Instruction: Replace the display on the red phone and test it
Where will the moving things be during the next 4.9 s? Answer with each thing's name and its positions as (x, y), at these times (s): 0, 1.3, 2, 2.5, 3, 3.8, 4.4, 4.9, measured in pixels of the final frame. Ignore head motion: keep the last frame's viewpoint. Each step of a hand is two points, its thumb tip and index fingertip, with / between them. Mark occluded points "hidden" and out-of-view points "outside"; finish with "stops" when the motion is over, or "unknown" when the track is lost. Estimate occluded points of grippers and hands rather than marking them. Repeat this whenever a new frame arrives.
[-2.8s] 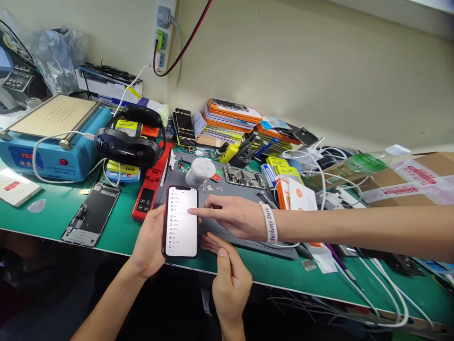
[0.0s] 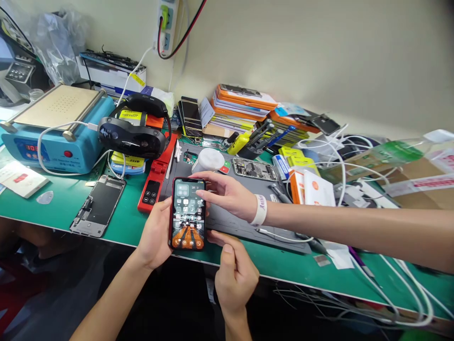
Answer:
right hand: (195, 191)/(187, 180) (199, 194)/(192, 184) (190, 227)/(183, 175) (194, 233)/(186, 179) (194, 233)/(185, 179) (193, 232)/(183, 180) (199, 230)/(187, 178) (193, 233)/(184, 180)

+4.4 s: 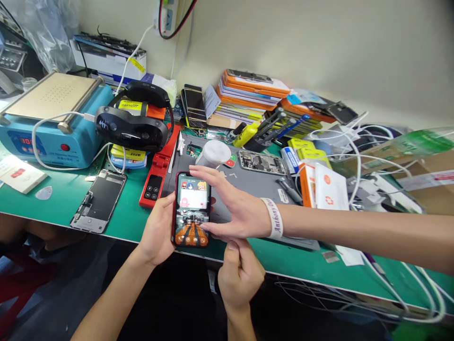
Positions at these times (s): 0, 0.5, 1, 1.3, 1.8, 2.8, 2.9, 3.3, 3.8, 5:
right hand: (202, 227)/(190, 172) (197, 229)/(187, 174) (197, 228)/(188, 175) (197, 226)/(188, 175) (205, 175)/(191, 157) (229, 242)/(215, 231) stops

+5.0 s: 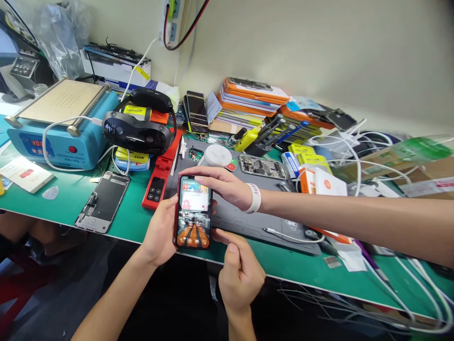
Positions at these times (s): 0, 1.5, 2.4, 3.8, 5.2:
left hand: (183, 193)/(203, 187) (179, 192)/(194, 183) (182, 192)/(203, 186) stops
right hand: (231, 245)/(216, 233) (180, 228)/(175, 169) (233, 238)/(216, 225) (224, 241)/(215, 222) (259, 256)/(229, 237)

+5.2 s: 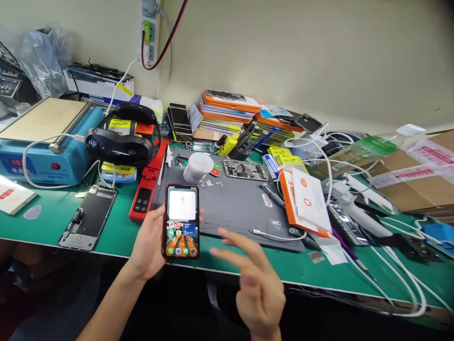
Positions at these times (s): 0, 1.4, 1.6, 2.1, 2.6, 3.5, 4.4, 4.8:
left hand: (170, 203)/(189, 197) (173, 205)/(189, 195) (173, 205)/(188, 196) (172, 206)/(187, 196) (174, 206)/(188, 196) (173, 204)/(188, 194) (173, 205)/(189, 197) (183, 211)/(182, 195)
right hand: (241, 260)/(213, 244) (187, 251)/(191, 215) (179, 259)/(182, 217) (176, 261)/(178, 217) (183, 263)/(190, 214) (188, 250)/(203, 205) (189, 248)/(196, 209) (197, 251)/(205, 206)

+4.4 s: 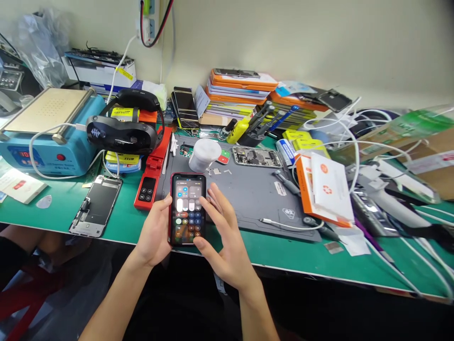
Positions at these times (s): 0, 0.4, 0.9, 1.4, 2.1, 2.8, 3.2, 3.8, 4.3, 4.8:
left hand: (176, 193)/(194, 185) (187, 200)/(186, 183) (188, 201)/(186, 184) (181, 197)/(189, 184) stops
right hand: (194, 236)/(201, 198) (202, 239)/(211, 194) (203, 226)/(206, 191) (204, 226)/(206, 191) (205, 228)/(206, 193) (204, 227)/(205, 192) (203, 227)/(206, 192) (200, 228)/(206, 192) (185, 230)/(207, 186) (194, 226)/(208, 188)

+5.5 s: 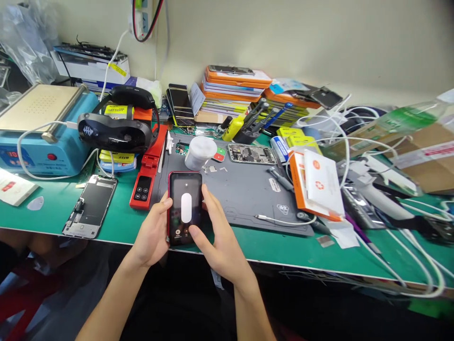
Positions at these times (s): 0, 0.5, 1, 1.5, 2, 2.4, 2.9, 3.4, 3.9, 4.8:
left hand: (177, 197)/(185, 179) (177, 196)/(185, 180) (175, 196)/(184, 181) (182, 204)/(181, 182) (180, 213)/(178, 181) (181, 211)/(179, 181) (182, 210)/(180, 181) (177, 206)/(180, 179) (177, 204)/(181, 179) (176, 201)/(182, 182)

